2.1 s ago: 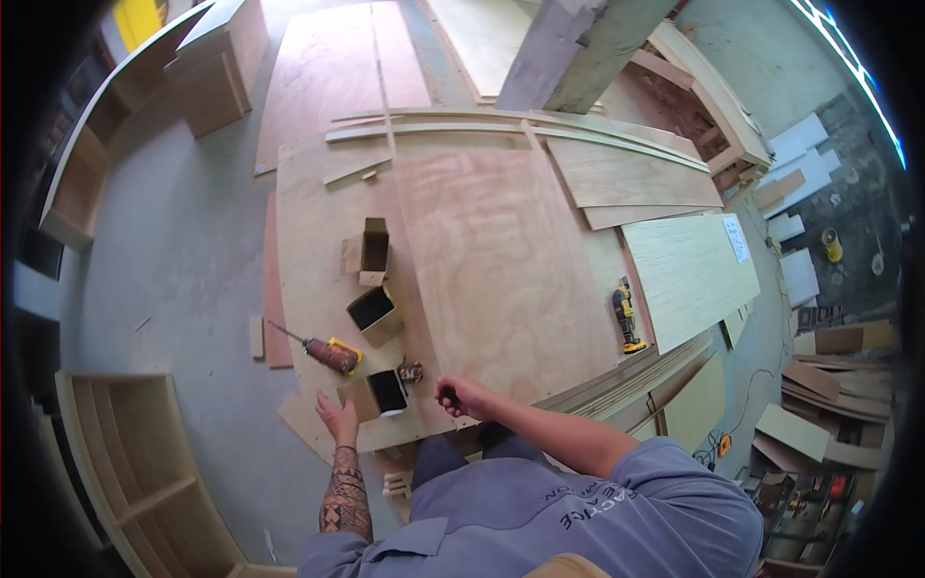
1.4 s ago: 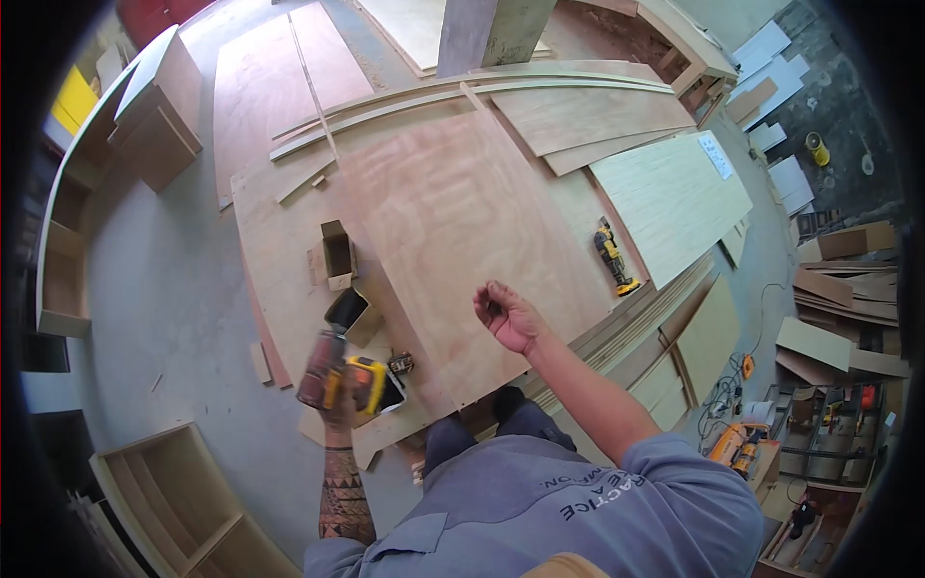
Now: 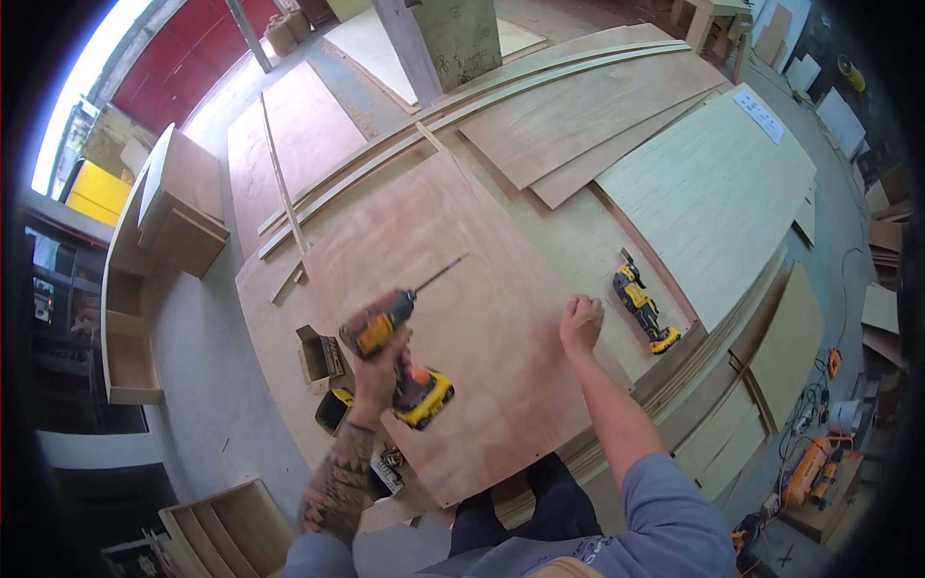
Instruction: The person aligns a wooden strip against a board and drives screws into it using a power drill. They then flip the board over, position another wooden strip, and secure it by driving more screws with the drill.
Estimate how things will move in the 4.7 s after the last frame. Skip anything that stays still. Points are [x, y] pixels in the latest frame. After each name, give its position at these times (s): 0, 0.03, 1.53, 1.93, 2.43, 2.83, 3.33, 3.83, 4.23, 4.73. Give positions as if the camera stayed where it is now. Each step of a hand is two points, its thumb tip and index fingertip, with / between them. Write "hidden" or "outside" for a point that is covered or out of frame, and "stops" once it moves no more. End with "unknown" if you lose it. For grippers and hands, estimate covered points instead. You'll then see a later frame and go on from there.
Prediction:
yellow and black cordless drill: [390, 354] [388, 330] [427, 129] [429, 134] [430, 141] [442, 224] [415, 520] [335, 535] [320, 555] [319, 560]
handful of small black screws: hidden hidden hidden hidden hidden hidden [553, 365] [396, 442] [364, 479] [370, 490]
left hand: [406, 333]/[406, 335] [404, 310]/[402, 315] [444, 122]/[435, 129] [447, 127]/[437, 135] [446, 130]/[440, 138] [459, 209]/[450, 223] [434, 515]/[423, 493] [354, 540]/[344, 522] [335, 558]/[329, 540] [334, 563]/[330, 547]
right hand: [565, 301]/[572, 303] [568, 295]/[576, 296] [568, 291]/[575, 297] [567, 291]/[574, 297] [566, 291]/[573, 298] [566, 290]/[574, 291] [554, 359]/[556, 349] [385, 420]/[385, 416] [345, 470]/[341, 451] [354, 471]/[351, 471]

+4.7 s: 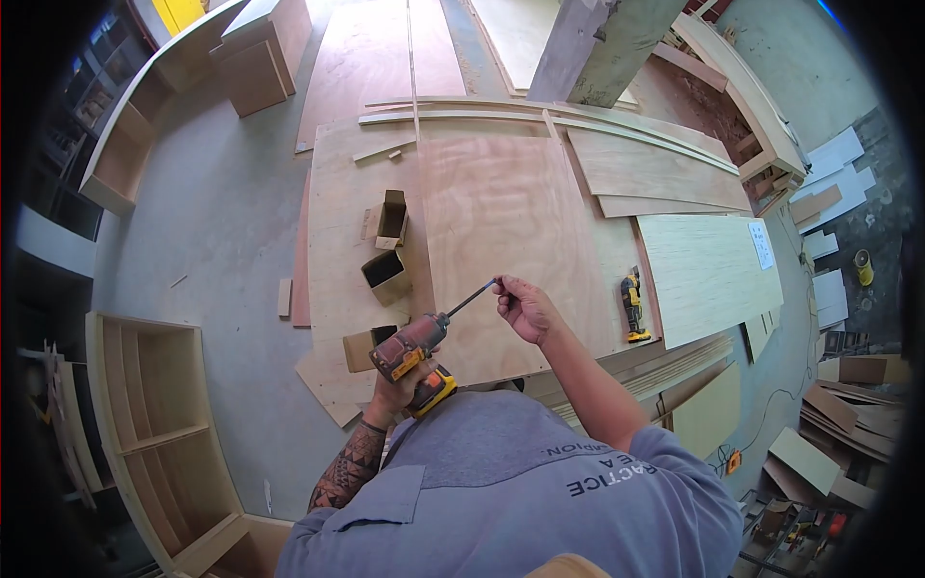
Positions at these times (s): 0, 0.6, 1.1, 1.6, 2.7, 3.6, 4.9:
yellow and black cordless drill: [413, 358] [415, 353] [392, 206] [396, 149] [398, 143] [404, 125] [423, 359]
left hand: [431, 363]/[433, 347] [429, 356]/[434, 349] [406, 194]/[401, 199] [413, 140]/[404, 148] [415, 135]/[405, 144] [421, 124]/[412, 128] [439, 359]/[430, 351]
right hand: [507, 278]/[498, 279] [498, 284]/[490, 287] [507, 245]/[523, 236] stops

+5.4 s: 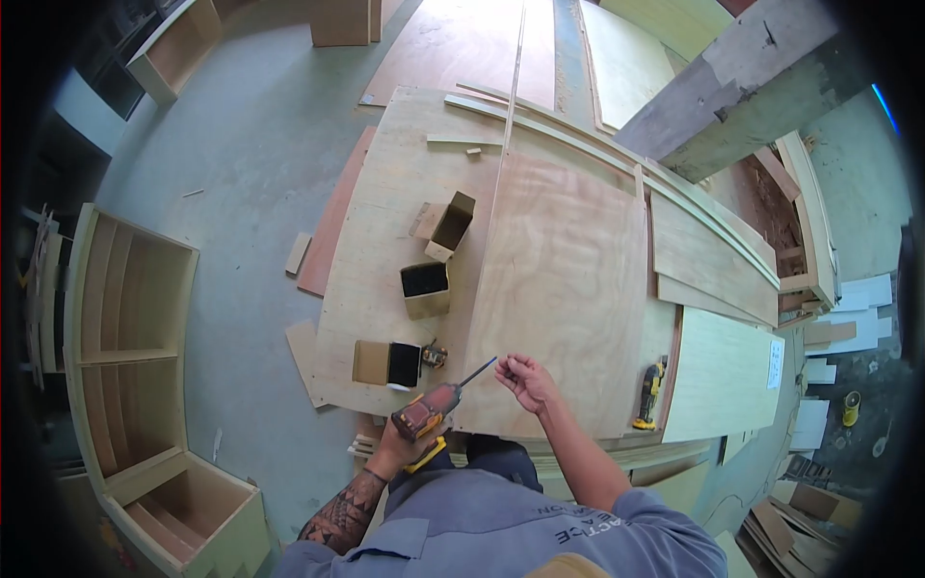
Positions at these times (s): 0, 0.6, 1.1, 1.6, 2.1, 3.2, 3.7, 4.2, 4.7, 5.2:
yellow and black cordless drill: [426, 420] [426, 438] [439, 441] [446, 418] [458, 278] [486, 230] [485, 228] [475, 235] [445, 387] [423, 440]
handful of small black screws: [512, 374] [532, 392] [537, 402] [530, 398] hidden hidden hidden hidden hidden [500, 409]
left hand: [444, 430]/[436, 404] [445, 445]/[441, 422] [459, 452]/[460, 433] [464, 429]/[463, 420] [484, 272]/[472, 277] [506, 231]/[494, 234] [506, 227]/[494, 231] [498, 228]/[485, 233] [464, 385]/[453, 383] [444, 455]/[437, 431]
right hand: [513, 360]/[508, 356] [536, 371]/[534, 369] [548, 383]/[542, 384] [538, 381]/[532, 382] [519, 429]/[513, 428] [540, 448]/[543, 445] [542, 436]/[547, 436] [549, 426]/[548, 426] [533, 430]/[533, 433] [506, 394]/[501, 397]

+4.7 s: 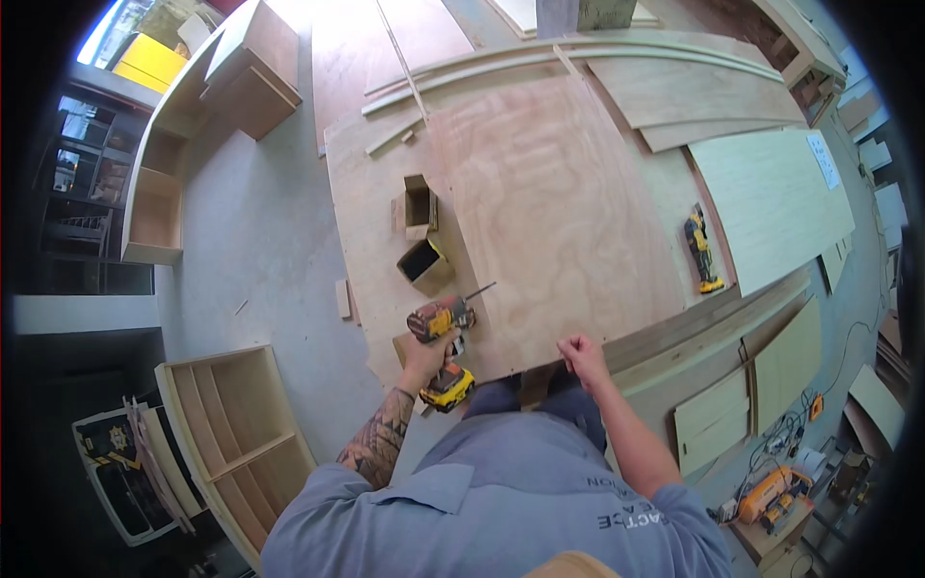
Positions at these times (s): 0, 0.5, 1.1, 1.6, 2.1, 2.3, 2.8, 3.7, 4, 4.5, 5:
yellow and black cordless drill: [442, 341] [434, 394] [436, 391] [453, 399] [466, 398] [469, 397] [476, 393] [465, 405] [454, 397] [438, 336] [438, 305]
handful of small black screws: hidden [511, 338] [498, 356] hidden hidden hidden hidden [527, 356] [518, 344] hidden hidden
left hand: [456, 331]/[449, 334] [456, 401]/[448, 381] [452, 398]/[444, 382] [468, 409]/[461, 392] [480, 409]/[472, 393] [482, 406]/[474, 395] [489, 398]/[481, 392] [483, 408]/[473, 395] [472, 400]/[467, 387] [454, 327]/[450, 332] [457, 300]/[444, 300]
right hand: [558, 344]/[562, 347] [510, 321]/[506, 327] [498, 343]/[493, 345] [502, 359]/[493, 359] [502, 359]/[494, 359] [504, 362]/[496, 364] [536, 360]/[535, 358] [526, 341]/[523, 342] [516, 326]/[513, 328] [507, 350]/[499, 343] [577, 357]/[578, 355]

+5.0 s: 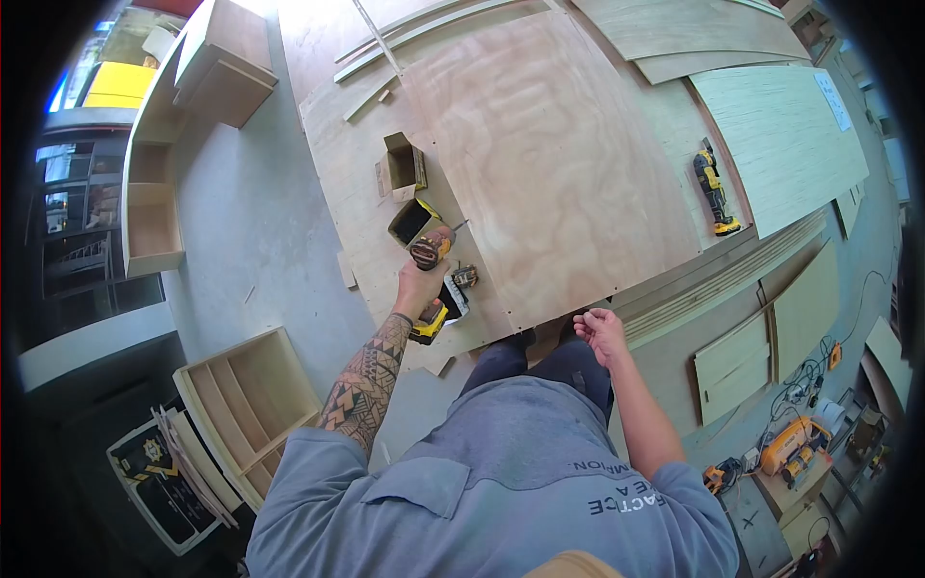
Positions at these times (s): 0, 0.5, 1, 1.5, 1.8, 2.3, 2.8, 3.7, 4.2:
yellow and black cordless drill: [429, 270] [430, 254] [431, 254] [436, 270] [491, 327] [433, 256] [434, 257] [439, 253] [468, 271]
left hand: [448, 263]/[436, 263] [448, 248]/[442, 249] [450, 244]/[446, 250] [454, 258]/[449, 265] [511, 330]/[507, 324] [451, 245]/[443, 255] [454, 250]/[446, 252] [453, 249]/[443, 229] [485, 262]/[481, 265]
right hand: [586, 312]/[588, 309] [574, 285]/[573, 286] [581, 287]/[580, 291] [575, 281]/[573, 284] [576, 273]/[573, 274] [567, 274]/[562, 279] [549, 268]/[549, 279] [414, 214]/[426, 203] [567, 228]/[560, 235]

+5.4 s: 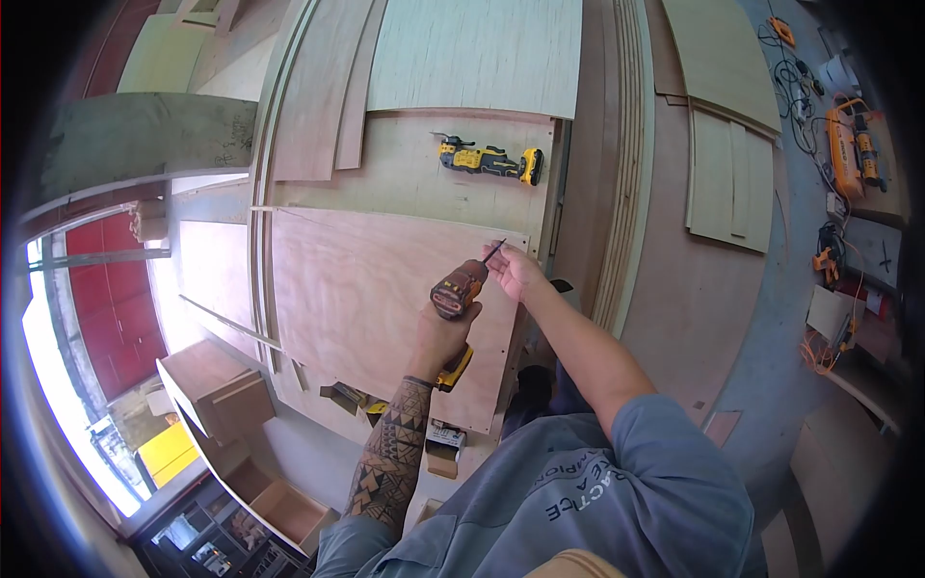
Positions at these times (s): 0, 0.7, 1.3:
yellow and black cordless drill: [457, 311] [463, 286] [469, 290]
left hand: [476, 304]/[464, 295] [483, 285]/[468, 290] [493, 270]/[485, 271]
right hand: [502, 243]/[491, 241] [502, 240]/[494, 239] [449, 230]/[457, 226]

